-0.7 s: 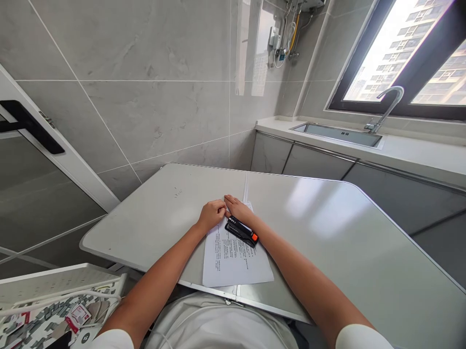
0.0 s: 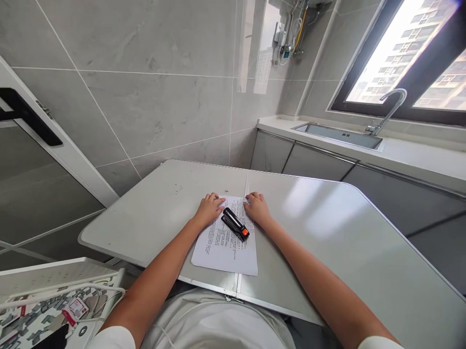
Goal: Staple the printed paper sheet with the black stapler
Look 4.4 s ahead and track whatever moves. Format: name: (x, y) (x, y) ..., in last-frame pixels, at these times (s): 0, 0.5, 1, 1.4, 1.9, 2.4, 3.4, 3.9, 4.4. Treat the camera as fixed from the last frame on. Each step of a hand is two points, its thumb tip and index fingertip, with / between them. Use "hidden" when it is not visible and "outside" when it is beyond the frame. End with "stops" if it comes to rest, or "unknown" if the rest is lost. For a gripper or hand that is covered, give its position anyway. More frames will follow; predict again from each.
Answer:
black stapler with orange end: (235, 224) (234, 224) (234, 224) (234, 224) (227, 222) (224, 221) stops
printed white paper sheet: (227, 234) (227, 233) (227, 233) (226, 231) (219, 229) (216, 229) (214, 227) stops
left hand: (223, 206)/(225, 199) (219, 206)/(224, 201) (218, 206)/(224, 202) (217, 206)/(223, 201) (211, 204)/(216, 199) (212, 208)/(215, 197) (198, 194)/(199, 190) (208, 195)/(208, 195) (207, 193)/(205, 190)
right hand: (245, 202)/(244, 198) (248, 206)/(246, 198) (248, 202)/(247, 206) (246, 200)/(250, 209) (240, 209)/(245, 210) (237, 213)/(241, 213) (272, 194)/(279, 201) (247, 201)/(251, 207) (238, 210)/(241, 206)

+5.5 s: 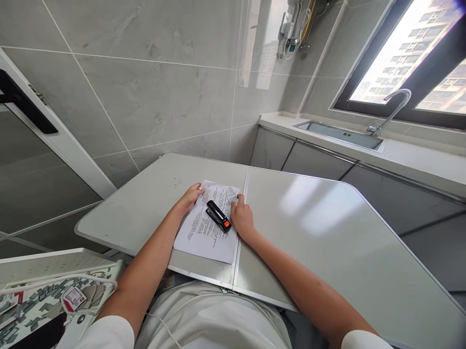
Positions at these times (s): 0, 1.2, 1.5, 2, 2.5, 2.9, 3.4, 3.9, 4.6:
black stapler with orange end: (218, 216) (218, 216) (241, 226) (245, 205) stops
printed white paper sheet: (210, 220) (236, 232) stops
left hand: (208, 190)/(207, 188) (225, 208)/(228, 208) (225, 208)/(228, 207) (225, 208)/(228, 207) (231, 210)/(232, 207) (231, 211)/(229, 207) (231, 210)/(230, 206) (233, 207)/(232, 193) (229, 198)/(233, 198)
right hand: (233, 204)/(233, 199) (257, 206)/(259, 206) (234, 234)/(242, 227) (250, 208)/(247, 199) (257, 199)/(252, 205) (262, 201)/(266, 217) (262, 202)/(268, 215) (245, 211)/(246, 205) (244, 213)/(237, 213)

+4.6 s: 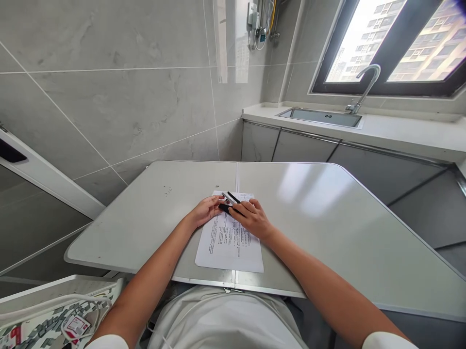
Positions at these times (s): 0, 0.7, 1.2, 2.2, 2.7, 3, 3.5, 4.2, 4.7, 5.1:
left hand: (220, 198)/(224, 198) (214, 190)/(216, 194) (223, 210)/(222, 211) (212, 193)/(211, 201) (211, 198)/(211, 197) (212, 191)/(216, 188) (201, 197)/(205, 198) (215, 207)/(216, 205) (217, 208)/(218, 209) (214, 209)/(216, 209)
right hand: (236, 210)/(229, 212) (242, 204)/(241, 200) (227, 217)/(223, 208) (266, 194)/(264, 195) (259, 199)/(258, 201) (259, 199)/(258, 201) (257, 198)/(256, 200) (245, 199)/(246, 206) (245, 199)/(250, 208) (245, 199)/(250, 208)

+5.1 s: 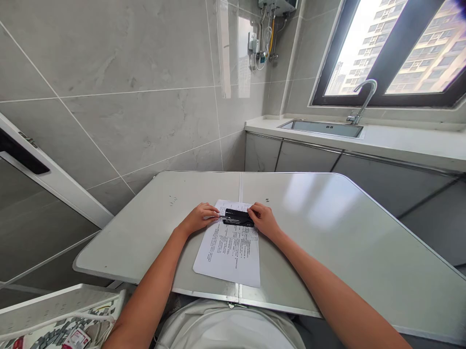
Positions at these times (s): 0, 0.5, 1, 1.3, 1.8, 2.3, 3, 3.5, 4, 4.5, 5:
black stapler with orange end: (239, 217) (238, 217) (236, 224) (253, 203) (260, 209) (262, 214) (260, 221) (261, 226) (256, 225) (254, 225) (251, 227)
printed white paper sheet: (231, 241) (231, 241) (231, 241) (231, 241) (229, 231) (227, 231) (224, 227) (226, 232) stops
left hand: (218, 219)/(220, 219) (222, 220)/(222, 218) (224, 221)/(225, 221) (228, 221)/(230, 212) (223, 219)/(224, 209) (221, 217)/(223, 209) (239, 246)/(250, 233) (240, 253)/(253, 238) stops
right hand: (249, 209)/(254, 219) (240, 223)/(236, 215) (236, 228)/(233, 220) (254, 207)/(254, 200) (260, 213)/(258, 206) (261, 219)/(256, 212) (263, 227)/(257, 219) (262, 231)/(256, 224) (252, 228)/(247, 224) (251, 229)/(245, 226) (254, 230)/(249, 231)

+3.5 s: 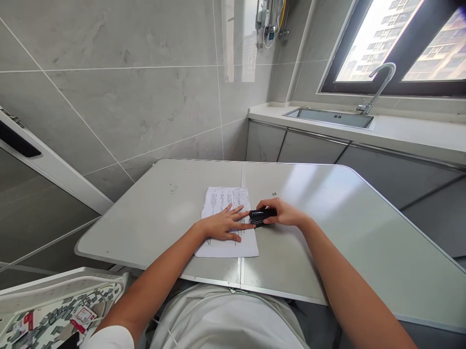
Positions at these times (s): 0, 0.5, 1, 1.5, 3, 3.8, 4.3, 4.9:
black stapler with orange end: (263, 215) (257, 215) (254, 214) (251, 217) (258, 201) (249, 190) stops
left hand: (241, 242)/(254, 227) (243, 244)/(256, 228) (243, 244)/(256, 228) (242, 243)/(255, 229) (235, 226)/(243, 224) (235, 217)/(241, 203) (232, 212)/(239, 211) (231, 208)/(239, 202)
right hand: (264, 221)/(258, 213) (254, 218)/(248, 213) (253, 218)/(246, 215) (255, 219)/(250, 220) (264, 209)/(264, 206) (259, 209)/(260, 204) stops

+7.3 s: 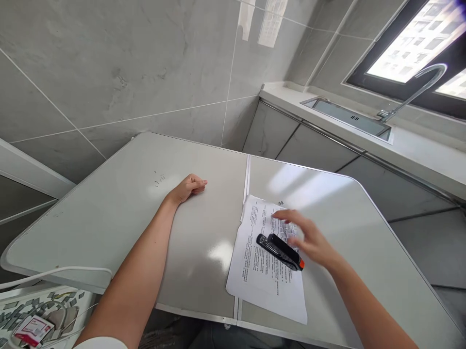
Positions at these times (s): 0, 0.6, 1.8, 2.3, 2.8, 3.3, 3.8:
black stapler with orange end: (280, 252) (280, 252) (280, 252) (280, 252) (267, 262) (229, 254) (219, 248)
printed white paper sheet: (268, 257) (268, 257) (268, 257) (283, 259) (256, 265) (217, 257) (207, 251)
left hand: (208, 183)/(190, 187) (208, 182)/(191, 187) (204, 171)/(196, 183) (211, 179)/(204, 186) stops
right hand: (285, 235)/(277, 218) (305, 229)/(293, 224) (303, 210)/(319, 219) (274, 237)/(263, 218) (247, 241)/(236, 223) (214, 233)/(206, 215) (246, 205)/(234, 199)

